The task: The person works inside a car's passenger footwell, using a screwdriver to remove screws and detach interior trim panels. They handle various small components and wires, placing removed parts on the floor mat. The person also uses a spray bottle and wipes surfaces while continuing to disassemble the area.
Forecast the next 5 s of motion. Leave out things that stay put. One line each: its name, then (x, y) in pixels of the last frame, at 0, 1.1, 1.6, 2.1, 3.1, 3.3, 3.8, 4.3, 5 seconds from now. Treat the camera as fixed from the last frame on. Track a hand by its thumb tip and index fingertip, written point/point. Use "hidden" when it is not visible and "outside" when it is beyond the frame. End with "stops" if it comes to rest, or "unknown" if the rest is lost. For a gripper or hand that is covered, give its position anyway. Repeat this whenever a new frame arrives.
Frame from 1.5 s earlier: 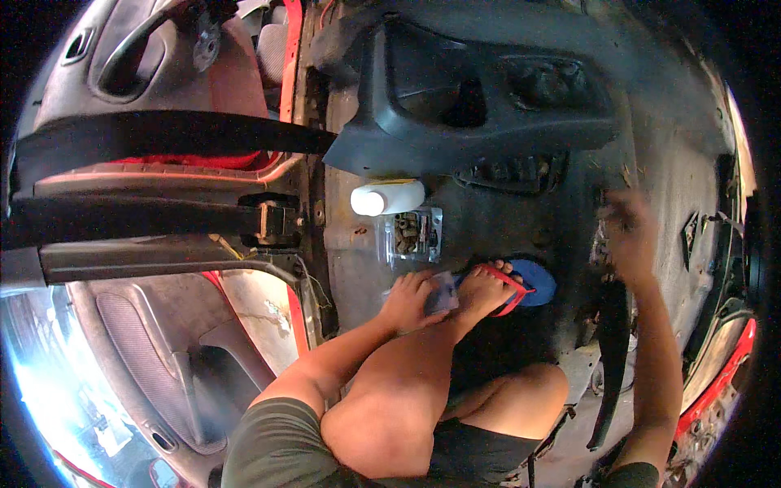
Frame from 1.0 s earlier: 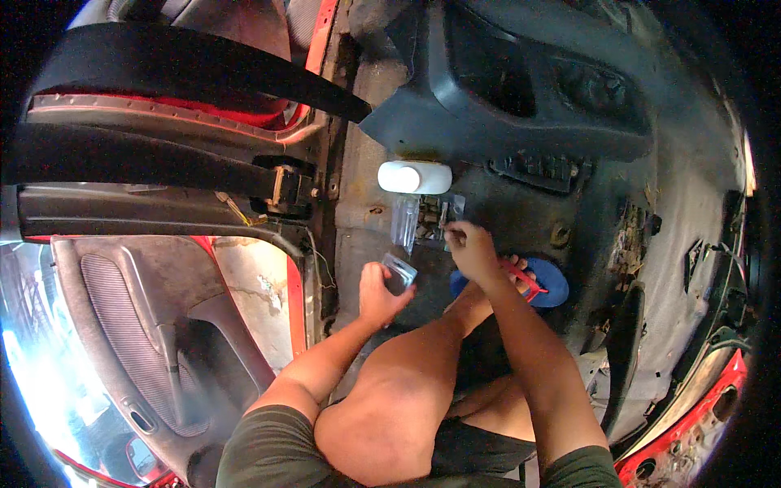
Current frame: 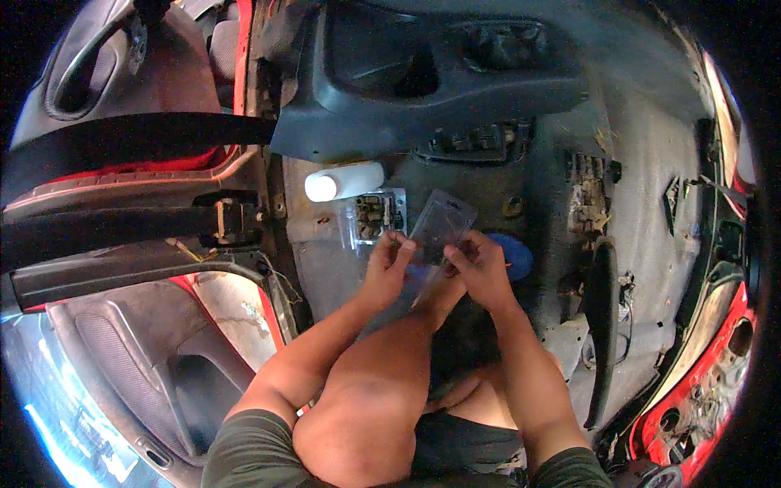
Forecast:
clear plastic blister package: (439, 228) (306, 262) (333, 203) (313, 224) (295, 204) stops
black triangular trim piece: (672, 201) (672, 201) (672, 201) (672, 201) (609, 225) (439, 219) (445, 205) (368, 224) (304, 194)
left hand: (413, 243)/(413, 242) (328, 293)/(332, 299) (297, 216)/(296, 214) (293, 225)/(289, 227) (368, 237)/(348, 226) (395, 249)/(380, 224) (411, 236)/(411, 206) (370, 260)/(359, 243) (290, 198)/(272, 191)
right hand: (449, 249)/(452, 246) (409, 293)/(408, 270) (431, 296)/(429, 269) (665, 239)/(669, 233) (601, 293)/(605, 255) (499, 283)/(491, 250) (489, 267)/(486, 236) (398, 296)/(395, 262) (446, 301)/(443, 266)

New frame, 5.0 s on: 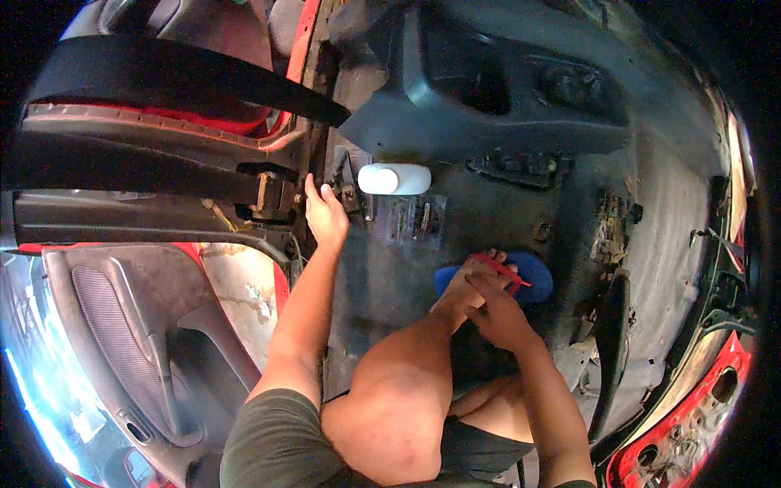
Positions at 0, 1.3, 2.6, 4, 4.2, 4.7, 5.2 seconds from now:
camouflage cloth bundle with tool case: (624, 339) (624, 339) (624, 339) (624, 339) (624, 339) (624, 339) (602, 338)
left hand: (330, 184)/(311, 174) (351, 204)/(329, 190) (347, 144)/(340, 137) (369, 162)/(346, 150) (359, 158)/(342, 148) (346, 188)/(328, 171) (375, 240)/(369, 224)
right hand: (470, 310)/(473, 276) (486, 309)/(490, 283) (483, 299)/(489, 277) (480, 301)/(485, 277) (480, 301)/(485, 280) (682, 360)/(691, 349) (606, 343)/(625, 325)

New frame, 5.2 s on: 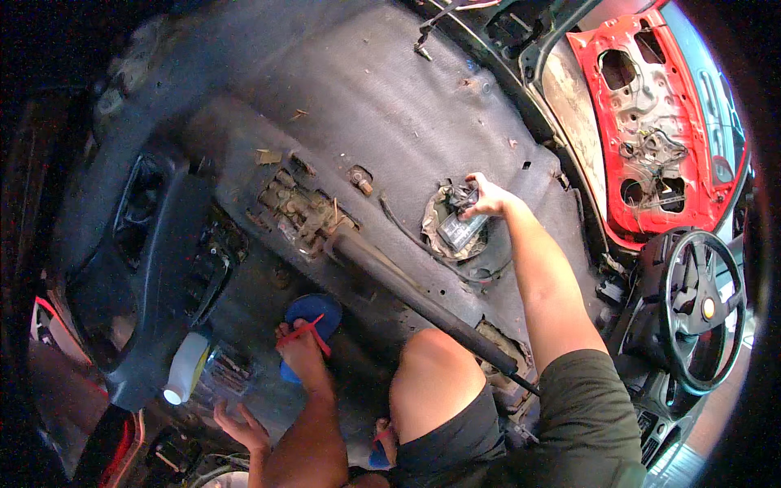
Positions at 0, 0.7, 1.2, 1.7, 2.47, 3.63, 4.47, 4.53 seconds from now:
camouflage cloth bundle with tool case: (456, 222) (502, 207) (439, 311) (335, 358) (272, 298) (266, 301) (207, 407) (202, 401)
black cable: (481, 277) (493, 280) (479, 273) (467, 266) (374, 193) (400, 232) stops
left hand: (237, 405)/(223, 402) (274, 363)/(268, 357) (412, 331)/(371, 246) (321, 356)/(294, 303) (261, 304)/(245, 298) (265, 333)/(251, 329) (208, 422)/(208, 415) (203, 417)/(206, 417)
right hand: (465, 219)/(464, 182) (527, 195)/(509, 155) (471, 292)/(429, 246) (422, 190)/(447, 188) (347, 151)/(360, 155) (276, 294)/(280, 244) (266, 421)/(243, 398) (267, 418)/(244, 396)

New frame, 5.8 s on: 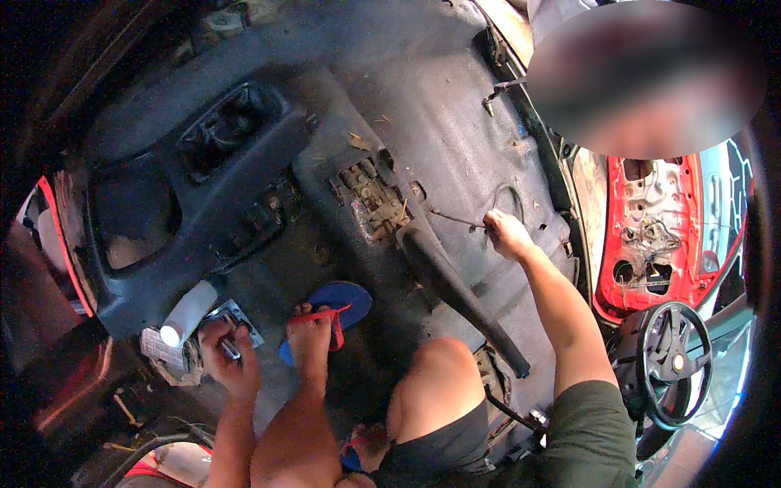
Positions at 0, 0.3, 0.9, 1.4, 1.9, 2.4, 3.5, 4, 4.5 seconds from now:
black cable: (500, 205) (486, 219) (257, 284) (159, 341) hidden hidden hidden hidden hidden
left hand: (240, 330)/(227, 327) (363, 305)/(351, 270) (267, 380)/(225, 373) (175, 376)/(146, 370) (178, 356)/(146, 352) (351, 274)/(364, 247) (309, 327)/(310, 296) (256, 388)/(244, 369) unknown
right hand: (492, 234)/(488, 222) (554, 195)/(560, 166) (217, 407)/(184, 354) (318, 350)/(289, 315) (456, 307)/(466, 261) (442, 306)/(447, 272) (444, 298)/(439, 273) (421, 272)/(437, 258) (423, 273)/(441, 254)

